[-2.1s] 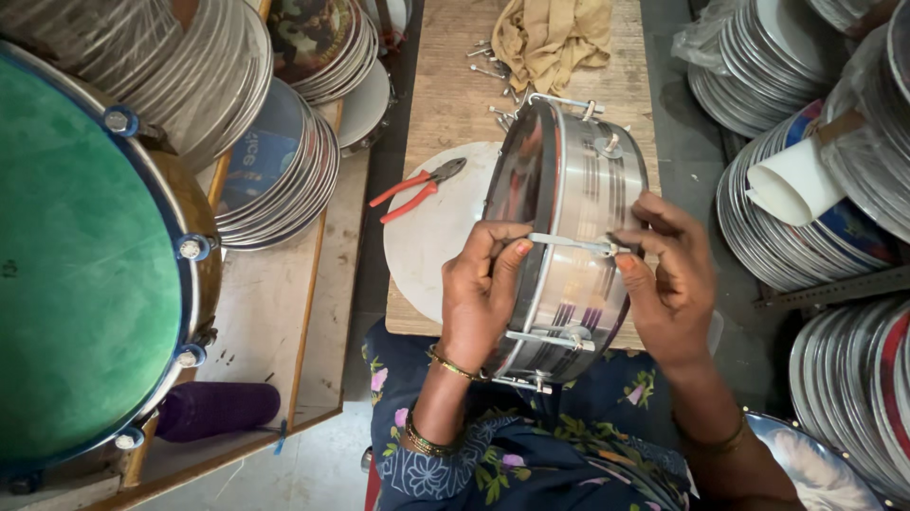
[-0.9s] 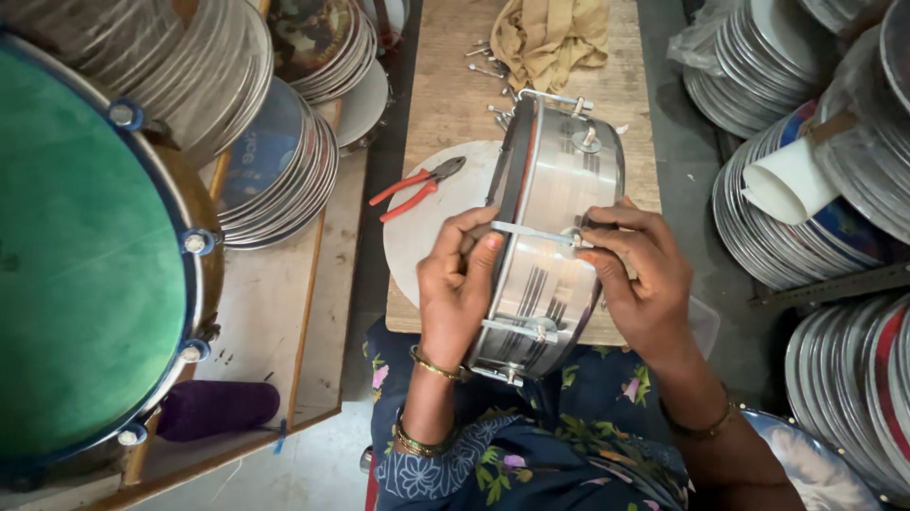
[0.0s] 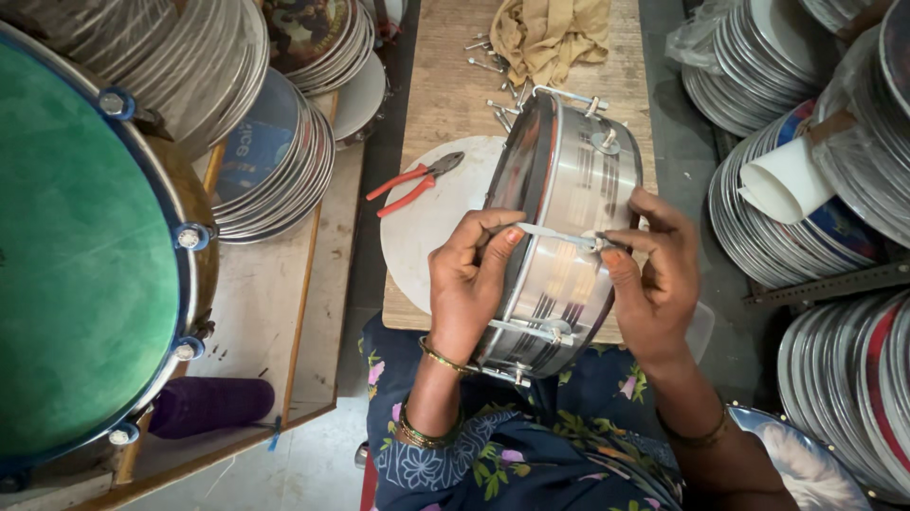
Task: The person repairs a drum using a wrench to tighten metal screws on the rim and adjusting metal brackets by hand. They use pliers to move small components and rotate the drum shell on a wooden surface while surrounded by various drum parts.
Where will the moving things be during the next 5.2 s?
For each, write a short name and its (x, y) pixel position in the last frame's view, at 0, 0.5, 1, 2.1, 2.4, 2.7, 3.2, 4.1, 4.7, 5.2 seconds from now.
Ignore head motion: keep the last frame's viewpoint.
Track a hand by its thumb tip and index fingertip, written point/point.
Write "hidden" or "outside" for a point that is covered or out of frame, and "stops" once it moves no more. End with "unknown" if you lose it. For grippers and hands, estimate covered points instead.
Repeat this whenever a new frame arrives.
silver metal snare drum: (560, 231) (560, 230) (554, 228) (555, 222) (550, 222) (545, 219) (540, 220) (541, 226) stops
hooked metal tension rod with nut: (560, 236) (560, 233) (556, 231) (552, 238) (549, 238) (542, 240) (539, 237) stops
left hand: (517, 229)/(516, 215) (513, 227)/(518, 215) (541, 259)/(506, 202) (529, 257)/(500, 203) (527, 260)/(498, 206) (520, 258)/(486, 205) (520, 258)/(483, 209) (523, 262)/(487, 212) (517, 261)/(478, 209) (517, 264)/(479, 210)
right hand: (607, 249)/(613, 233) (600, 252)/(613, 241) (594, 249)/(610, 240) (587, 269)/(608, 246) (594, 264)/(614, 237) (594, 251)/(600, 242) (592, 239)/(593, 227) (581, 248)/(593, 225) (578, 243)/(584, 230) (579, 244)/(583, 235)

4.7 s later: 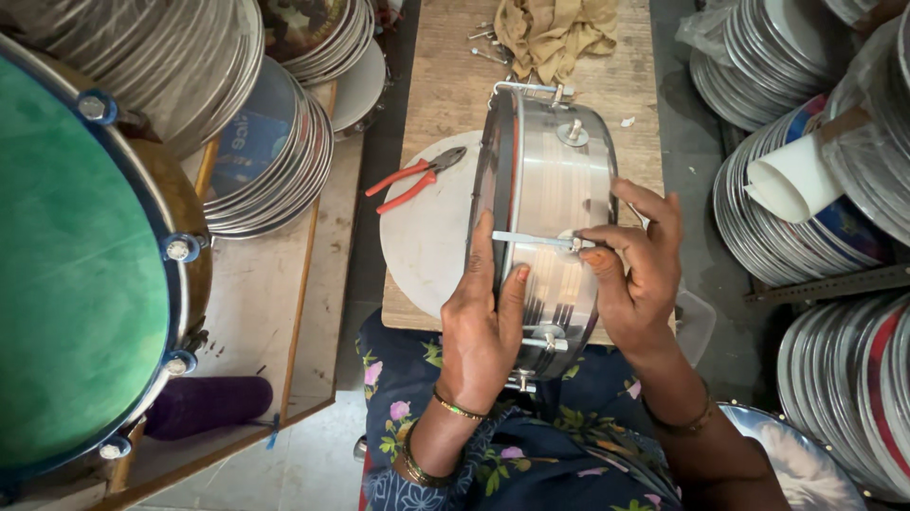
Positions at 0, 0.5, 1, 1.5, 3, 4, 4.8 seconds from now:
hooked metal tension rod with nut: (539, 240) (538, 242) (531, 250) (530, 259) (500, 312) (484, 322) (508, 309)
hooked metal tension rod with nut: hidden hidden hidden hidden (600, 145) (602, 171) (669, 186)
left hand: (519, 268)/(480, 214) (520, 270)/(481, 215) (512, 278)/(474, 226) (512, 285)/(474, 230) (472, 235)/(457, 200) (456, 239)/(439, 208) (486, 231)/(476, 193)
right hand: (583, 249)/(589, 235) (584, 251)/(588, 240) (573, 257)/(579, 248) (569, 265)/(576, 260) (597, 186)/(598, 177) (600, 189)/(593, 185) (664, 212)/(647, 201)

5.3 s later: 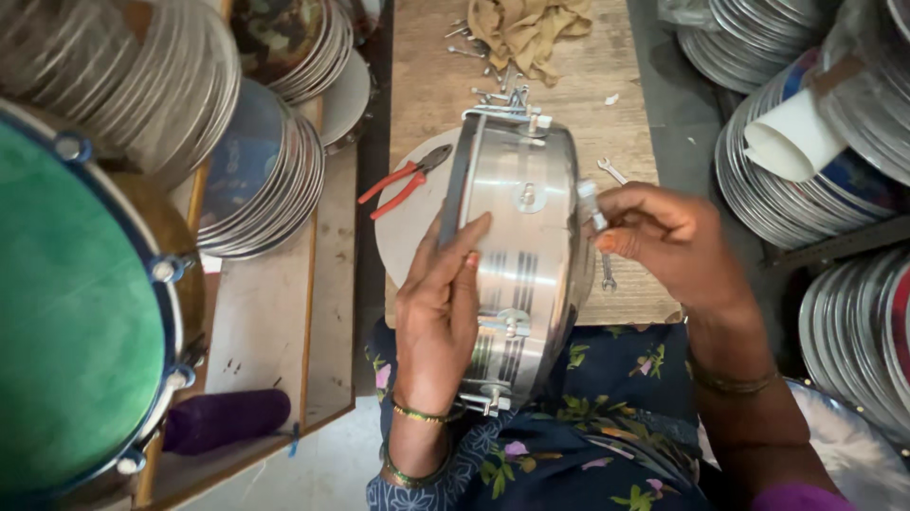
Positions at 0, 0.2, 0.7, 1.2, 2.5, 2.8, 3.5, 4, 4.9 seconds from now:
hooked metal tension rod with nut: (593, 207) (529, 249) (515, 254) (517, 253) (516, 248) stops
left hand: (470, 258)/(479, 220) (510, 268)/(491, 220) (504, 263)/(501, 247) (502, 256)/(498, 245) (496, 253)/(492, 245) (495, 251)/(491, 244) (494, 250)/(487, 239) (498, 252)/(486, 237) (498, 255)/(484, 244)
right hand: (603, 241)/(599, 214) (566, 260)/(561, 233) (543, 265)/(536, 225) (556, 269)/(552, 228) (551, 255)/(551, 223) (556, 245)/(553, 215) (563, 243)/(558, 218) (559, 247)/(561, 213) (573, 238)/(569, 219)

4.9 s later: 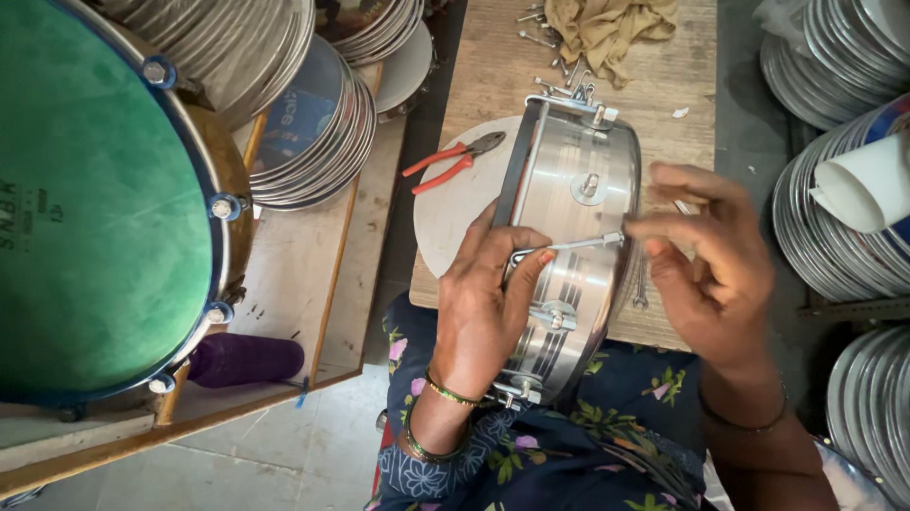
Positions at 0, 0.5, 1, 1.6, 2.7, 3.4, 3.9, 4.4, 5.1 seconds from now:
silver metal snare drum: (567, 247) (569, 251) (562, 243) (565, 337) (561, 327) (570, 198) (585, 203) (578, 205) (587, 205)
hooked metal tension rod with nut: (547, 315) (551, 317) (557, 318) hidden hidden (557, 256) (574, 259) (581, 275) (587, 276)
hooked metal tension rod with nut: (567, 246) (565, 248) (583, 237) hidden hidden (666, 171) (656, 134) (622, 128) (604, 156)
left hand: (546, 254)/(534, 240) (547, 254)/(540, 240) (550, 255)/(535, 247) (565, 246)/(557, 244) (560, 229)/(553, 225) (552, 195)/(507, 152) (561, 201)/(522, 145) (574, 217)/(536, 158) (577, 216)/(540, 161)
right hand: (630, 249)/(631, 229) (605, 260)/(605, 232) (633, 237)/(638, 226) (499, 436)/(474, 444) (496, 440)/(475, 452) (705, 172)/(713, 161) (672, 114)/(684, 94) (633, 105)/(630, 88) (649, 172)/(661, 155)

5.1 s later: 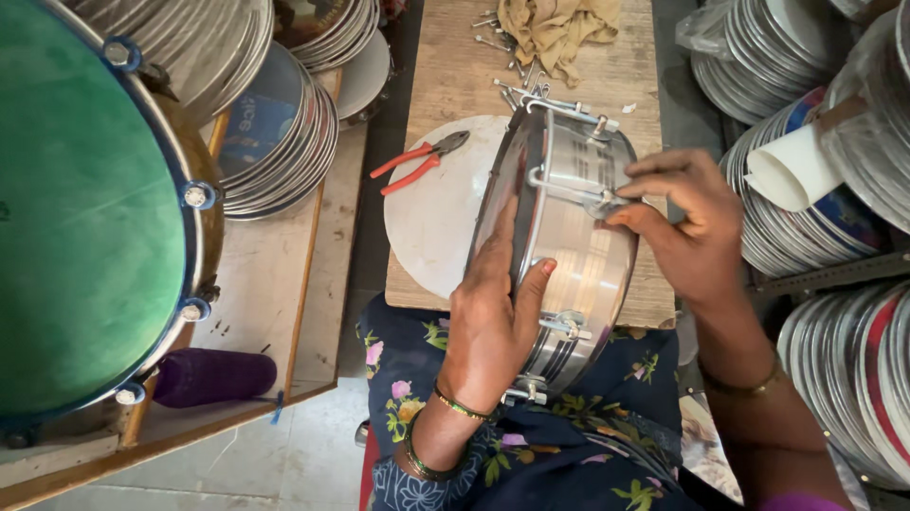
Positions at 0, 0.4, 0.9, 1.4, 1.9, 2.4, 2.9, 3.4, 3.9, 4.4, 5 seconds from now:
silver metal snare drum: (557, 248) (556, 242) (558, 253) (565, 248) (567, 248) (568, 248) (564, 251) (558, 261) (558, 261) (565, 264) (569, 267)
hooked metal tension rod with nut: (560, 326) (559, 324) (544, 332) (548, 322) (552, 322) (558, 323) (559, 330) (542, 335) (543, 338) (563, 342) (566, 344)
hooked metal tension rod with nut: (572, 189) (564, 184) (564, 206) (570, 195) (573, 195) (559, 184) (561, 188) (566, 203) (560, 193) (570, 198) (576, 198)
left hand: (547, 260)/(506, 201) (544, 260)/(501, 197) (542, 227)/(539, 177) (547, 204)/(549, 186) (546, 205)/(548, 185) (538, 216)/(506, 160) (545, 218)/(506, 155) (523, 204)/(529, 174) (514, 189)/(516, 190) (522, 190)/(521, 189) (525, 193)/(526, 193)
right hand: (617, 207)/(630, 190) (616, 191)/(617, 187) (604, 208)/(604, 189) (618, 201)/(616, 177) (606, 194)/(607, 172) (607, 190)/(604, 180) (602, 205)/(607, 185) (613, 204)/(609, 191) (609, 212)/(609, 197) (618, 212)/(617, 188) (620, 218)/(623, 197)

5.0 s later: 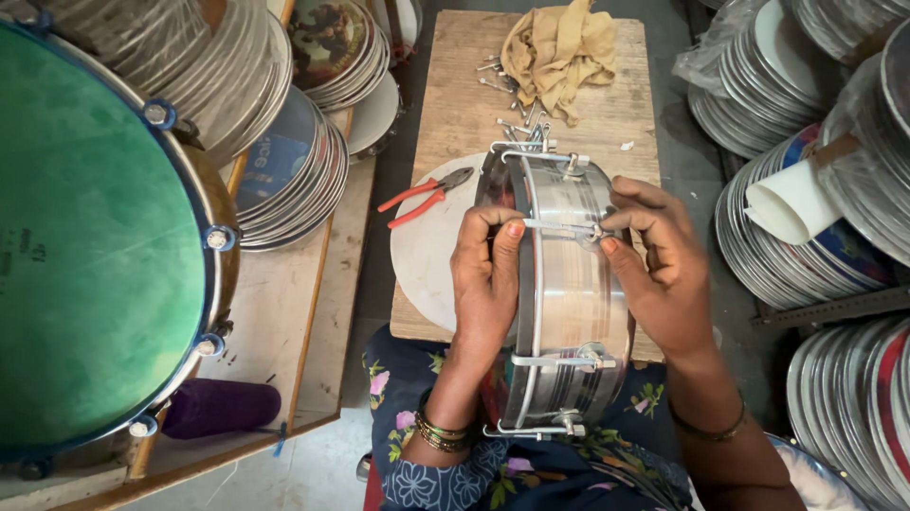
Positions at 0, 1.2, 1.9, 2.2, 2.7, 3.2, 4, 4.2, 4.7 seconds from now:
silver metal snare drum: (559, 290) (561, 281) (556, 283) (548, 287) (540, 284) (546, 276) (535, 280) (538, 279) (549, 282)
hooked metal tension rod with nut: (559, 362) (562, 358) (550, 358) (542, 361) (525, 354) (534, 350) (524, 347) (529, 349) (537, 352)
hooked metal tension rod with nut: (562, 226) (564, 232) (547, 228) (542, 230) (537, 223) (541, 217) (536, 218) (541, 219) (548, 221)
left hand: (514, 222)/(516, 222) (525, 233)/(526, 227) (510, 230)/(513, 226) (501, 235)/(504, 228) (490, 223)/(496, 219) (495, 222)/(499, 215) (492, 219)/(496, 213) (495, 221)/(499, 214) (505, 220)/(506, 216)
right hand: (604, 243)/(605, 223) (609, 237)/(608, 213) (592, 237)/(590, 218) (586, 240)/(585, 220) (589, 233)/(586, 219) (591, 231)/(591, 215) (585, 231)/(585, 212) (588, 229)/(589, 216) (595, 235)/(598, 220)

